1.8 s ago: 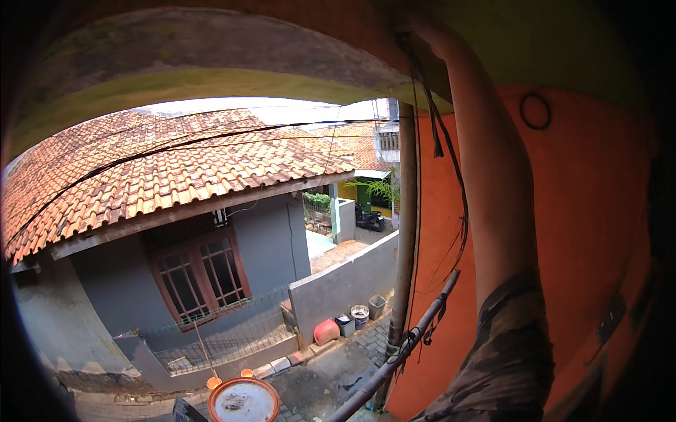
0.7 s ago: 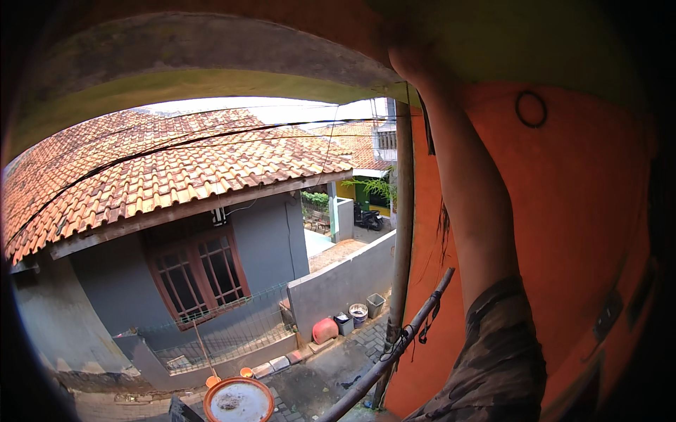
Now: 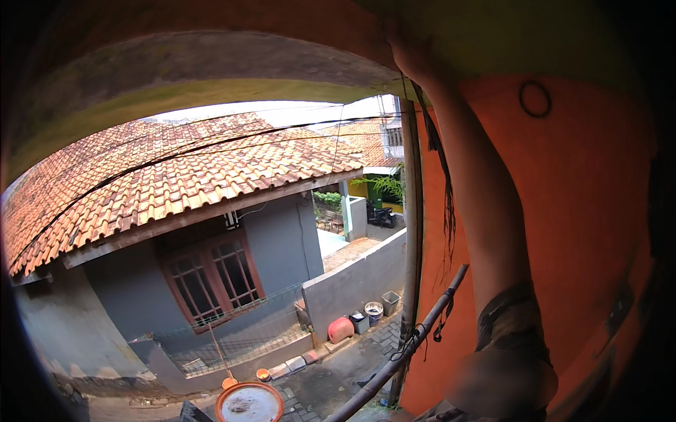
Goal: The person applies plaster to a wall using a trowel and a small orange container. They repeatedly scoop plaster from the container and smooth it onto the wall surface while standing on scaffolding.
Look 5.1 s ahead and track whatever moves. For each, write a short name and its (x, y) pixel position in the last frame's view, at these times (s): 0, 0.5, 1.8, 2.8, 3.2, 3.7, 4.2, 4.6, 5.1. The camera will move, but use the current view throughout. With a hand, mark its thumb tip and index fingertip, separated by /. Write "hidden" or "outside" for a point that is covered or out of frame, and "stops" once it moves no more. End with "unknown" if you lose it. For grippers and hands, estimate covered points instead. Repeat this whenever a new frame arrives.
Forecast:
pair of metal putty knives: (193, 415) (200, 415) (215, 419) stops
left hand: outside (228, 418)/(239, 420) outside/(235, 415) stops
right hand: (381, 31)/(383, 21) (372, 52)/(376, 28) (262, 406)/(251, 387) (253, 405)/(243, 389) (252, 405)/(238, 391) (257, 407)/(241, 397) (253, 406)/(240, 394) (257, 408)/(244, 402) (253, 407)/(246, 404)

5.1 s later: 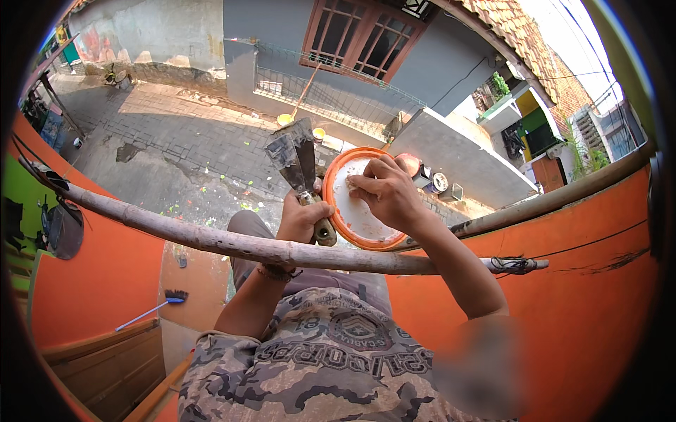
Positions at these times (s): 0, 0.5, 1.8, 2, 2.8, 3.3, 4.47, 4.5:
orange-rimmed white bucket lid with plaster: (364, 199) (363, 199) (369, 202) (372, 195) (361, 170) (351, 168) (336, 165) (337, 165)
pair of metal putty knives: (300, 177) (301, 174) (307, 156) (310, 144) (288, 124) (282, 122) (264, 122) (266, 121)
left hand: (331, 206)/(321, 189) (335, 206)/(327, 190) (324, 189)/(323, 199) (328, 182)/(327, 192) (322, 165)/(326, 175) (305, 170)/(308, 174) (288, 169)/(291, 175) (289, 168)/(292, 174)

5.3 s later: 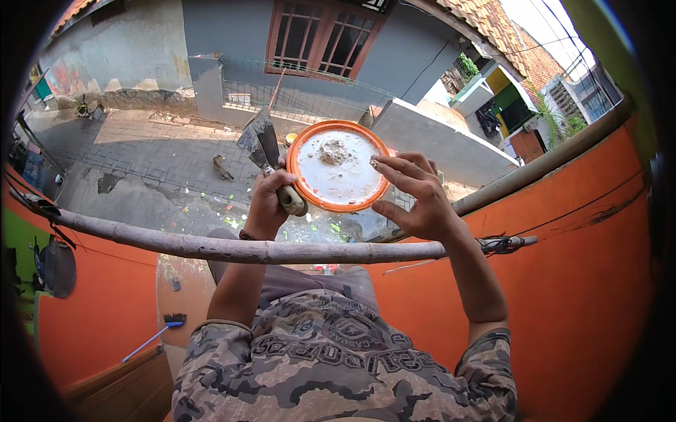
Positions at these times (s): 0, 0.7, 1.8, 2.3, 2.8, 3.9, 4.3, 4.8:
orange-rimmed white bucket lid with plaster: (338, 166) (336, 165) (335, 166) (332, 160) (333, 165) (325, 164) (319, 157) (311, 153)
pair of metal putty knives: (269, 158) (264, 162) (260, 162) (262, 162) (262, 165) (249, 137) (238, 134) (228, 131)
left hand: (290, 176)/(287, 162) (293, 179)/(291, 160) (293, 179)/(284, 166) (299, 181)/(285, 168) (299, 186)/(289, 172) (280, 171)/(284, 180) (279, 162)/(284, 168) (278, 157)/(282, 162)
right hand: (379, 204)/(377, 167) (374, 212)/(385, 189) (372, 207)/(377, 184) (359, 195)/(364, 194) (368, 176)/(370, 172) unknown

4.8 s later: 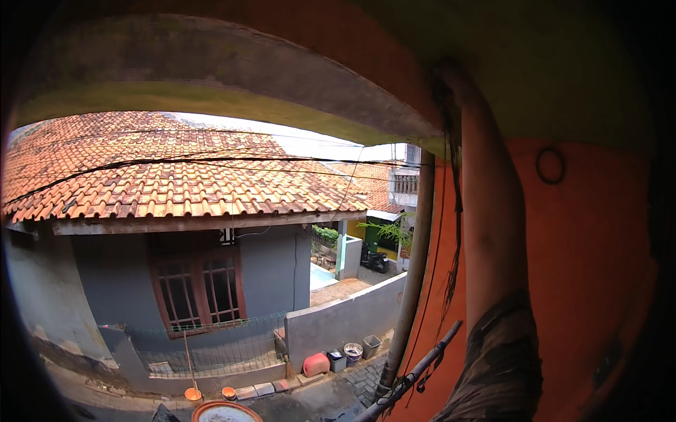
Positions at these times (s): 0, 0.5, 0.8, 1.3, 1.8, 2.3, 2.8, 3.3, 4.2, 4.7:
right hand: (434, 64)/(434, 61) (436, 55)/(433, 52) (440, 54)/(440, 49) (435, 58)/(434, 52) (434, 53)/(436, 48) (429, 43)/(428, 38) (428, 49)/(429, 41) (427, 58)/(422, 53) (434, 47)/(442, 37) (439, 56)/(439, 51)

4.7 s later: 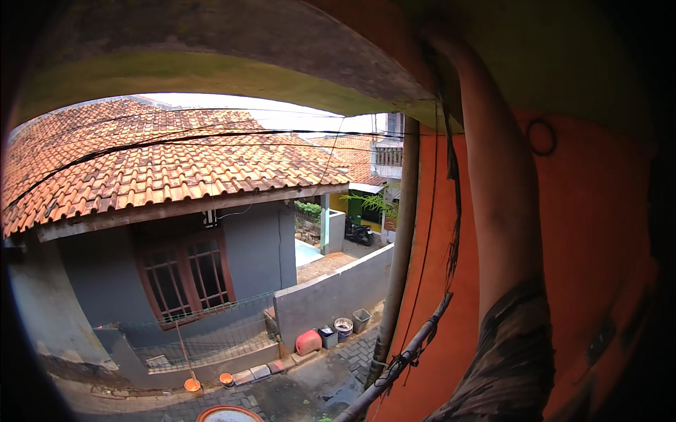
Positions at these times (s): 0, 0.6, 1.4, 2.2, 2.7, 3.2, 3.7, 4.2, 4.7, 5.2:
orange-rimmed white bucket lid with plaster: (230, 417) (230, 418) (233, 421) outside hidden (180, 418) (206, 373) (228, 384) (259, 395) (258, 406)
pair of metal putty knives: hidden hidden outside hidden hidden outside (156, 393) (181, 406) (203, 417) outside
right hand: (423, 26)/(424, 21) (408, 24)/(410, 21) (428, 59)/(424, 50) (285, 404)/(281, 399) (283, 416)/(286, 412) (274, 400)/(269, 394) (281, 407)/(275, 401) (304, 394)/(297, 387) (299, 392)/(292, 380) (290, 397)/(288, 390)

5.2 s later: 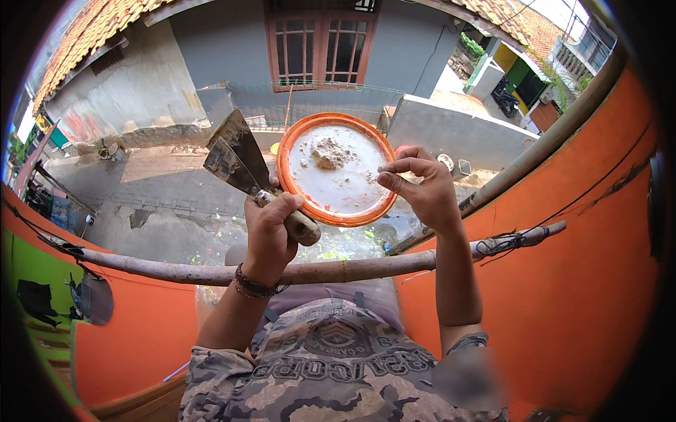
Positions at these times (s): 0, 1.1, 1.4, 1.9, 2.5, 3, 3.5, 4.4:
orange-rimmed white bucket lid with plaster: (338, 170) (335, 179) (334, 180) (344, 189) (353, 236) stops
pair of metal putty knives: (252, 175) (258, 185) (256, 183) (259, 174) (294, 185) (289, 190) (292, 194) (299, 197)
left hand: (297, 199)/(281, 182) (303, 205)/(299, 188) (302, 208)/(300, 188) (294, 206)/(294, 178) (303, 221)/(302, 200) (302, 226)/(298, 206) (305, 231)/(306, 210) (314, 229)/(314, 209)
right hand: (381, 180)/(384, 170) (367, 182)/(361, 171) (362, 191)/(369, 180) (369, 201)/(353, 154) (368, 243)/(371, 205) (365, 238)/(363, 214) (368, 236)/(369, 216) (365, 243)/(350, 230)

